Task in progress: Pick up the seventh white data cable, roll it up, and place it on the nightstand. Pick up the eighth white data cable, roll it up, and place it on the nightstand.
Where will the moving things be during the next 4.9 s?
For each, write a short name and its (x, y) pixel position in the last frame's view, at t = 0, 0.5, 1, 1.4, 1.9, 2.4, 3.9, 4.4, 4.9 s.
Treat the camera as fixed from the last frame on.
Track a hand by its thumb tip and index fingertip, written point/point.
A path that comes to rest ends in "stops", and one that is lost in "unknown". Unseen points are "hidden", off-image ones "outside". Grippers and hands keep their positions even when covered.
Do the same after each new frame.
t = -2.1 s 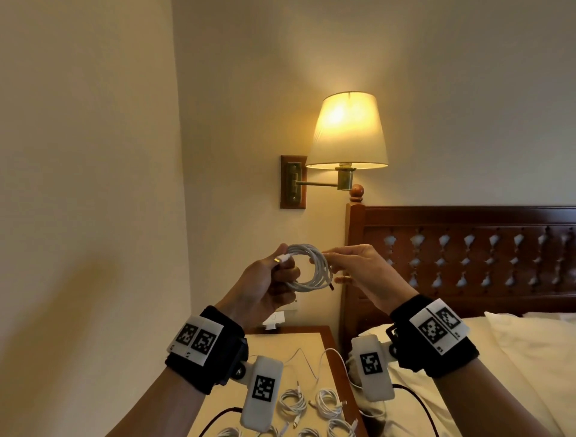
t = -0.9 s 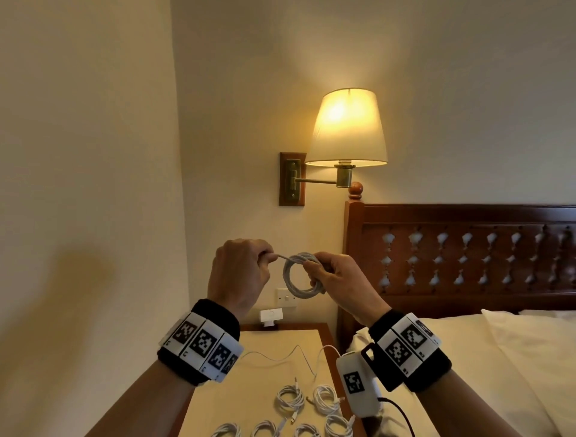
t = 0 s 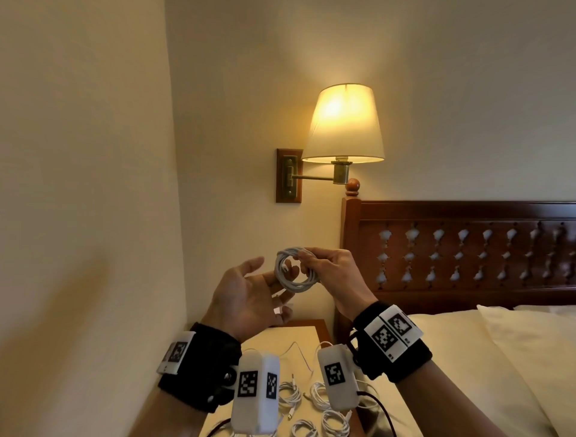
white data cable: (296, 269) (288, 273) (290, 281) (292, 278) (289, 282) (292, 296) hidden (253, 396) (253, 396)
left hand: (274, 256)/(295, 270) (281, 263)/(267, 274) (287, 265)/(276, 277) (281, 268)/(276, 282) (273, 267)/(281, 285) (292, 300)/(286, 292) unknown
right hand: (300, 250)/(292, 254) (292, 259)/(291, 257) (291, 262)/(280, 253) (295, 260)/(285, 258) (291, 270)/(292, 250) (297, 283)/(292, 279) unknown

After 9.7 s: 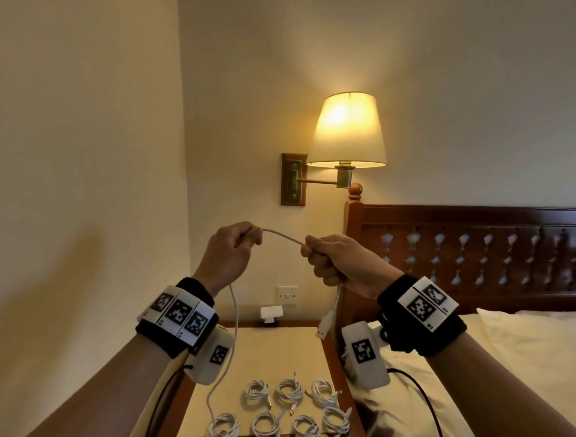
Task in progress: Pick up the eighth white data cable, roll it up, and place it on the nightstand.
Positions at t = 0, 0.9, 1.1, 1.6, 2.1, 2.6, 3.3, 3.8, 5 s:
white data cable: (282, 235) (321, 255) (311, 253) (311, 248) (322, 258) (309, 259) (328, 249) (326, 264) (332, 264)
left hand: (260, 227)/(263, 244) (313, 249)/(309, 271) (309, 229)/(308, 240) (280, 250)/(283, 268) (328, 283)/(314, 309) (304, 230)/(300, 247) (331, 304)/(314, 320) (332, 242)/(319, 249) (339, 326)/(314, 344)
right hand: (309, 235)/(306, 254) (322, 231)/(307, 250) (318, 228)/(302, 247) (329, 222)/(322, 228) (320, 234)/(307, 248) (320, 234)/(307, 249) (337, 222)/(329, 234) (323, 235)/(313, 256) (334, 233)/(327, 251)

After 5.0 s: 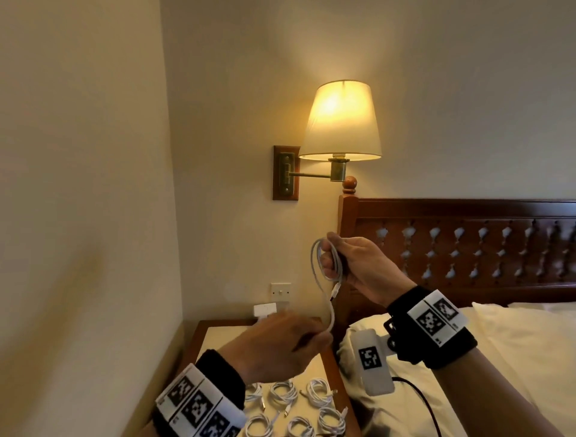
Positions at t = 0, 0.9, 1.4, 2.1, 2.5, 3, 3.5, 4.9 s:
white data cable: (327, 265) (308, 275) (325, 263) (316, 263) (304, 277) (304, 279) (299, 271) (329, 260)
left hand: (334, 332)/(308, 352) (300, 243)/(306, 261) (274, 269)/(274, 286) (326, 278)/(316, 296) (315, 250)/(300, 248) (301, 250)/(305, 268) (293, 237)/(301, 259) (270, 254)/(282, 267)
right hand: (329, 231)/(321, 250) (314, 237)/(306, 259) (336, 238)/(336, 241) (311, 238)/(305, 259) (307, 249)/(298, 268) (309, 247)/(306, 265) (305, 239)/(303, 255) (336, 234)/(334, 246)

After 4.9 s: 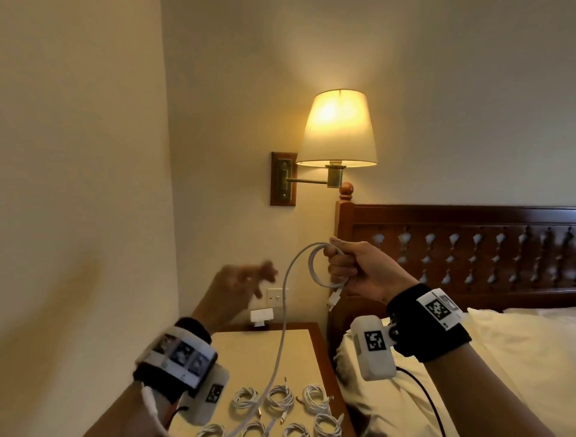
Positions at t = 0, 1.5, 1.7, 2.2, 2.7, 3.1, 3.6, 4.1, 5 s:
white data cable: (325, 266) (320, 254) (315, 257) (307, 263) (301, 272) (294, 268) (289, 277) (291, 274) (285, 279)
left hand: (267, 259)/(279, 272) (292, 315)/(289, 330) (318, 297)/(311, 296) (325, 281)/(317, 284) (297, 245)/(302, 266) (283, 238)/(292, 265) (277, 250)/(286, 275) (278, 246)/(280, 278) (279, 245)/(273, 274)
right hand: (332, 239)/(330, 252) (333, 230)/(326, 240) (323, 230)/(317, 245) (310, 244)/(295, 258) (305, 237)/(303, 258) (305, 242)/(291, 255) (309, 260)/(305, 267) (289, 272)/(304, 270) (291, 278)/(285, 284)

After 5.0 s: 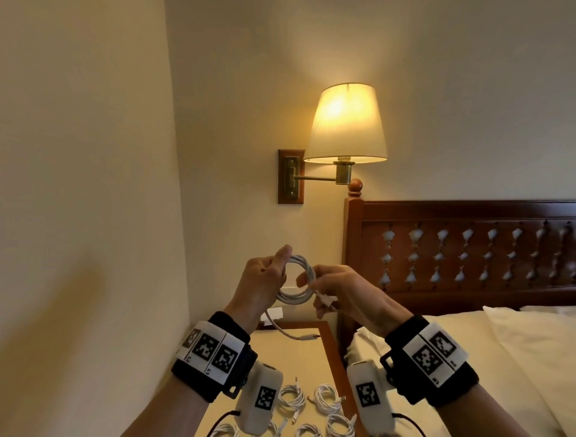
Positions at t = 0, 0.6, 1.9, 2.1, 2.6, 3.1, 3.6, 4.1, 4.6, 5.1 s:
white data cable: (296, 279) (308, 260) (307, 236) (306, 234) (297, 249) (290, 246) (291, 244) (295, 254) (299, 265) (295, 266)
left hand: (289, 245)/(284, 275) (266, 294)/(275, 298) (286, 308)/(296, 329) (293, 317)/(303, 340) (263, 207)/(282, 230) (278, 222)/(277, 245) (274, 221)/(274, 245) (275, 233)/(270, 257) (282, 245)/(272, 266) (277, 246)/(290, 260)
right hand: (302, 279)/(295, 285) (327, 240)/(318, 255) (326, 216)/(311, 224) (322, 209)/(308, 219) (307, 224)/(301, 241) (319, 251)/(303, 222) (340, 255)/(329, 255) (322, 258)/(313, 256) (311, 254)/(299, 252) (310, 258)/(299, 241)

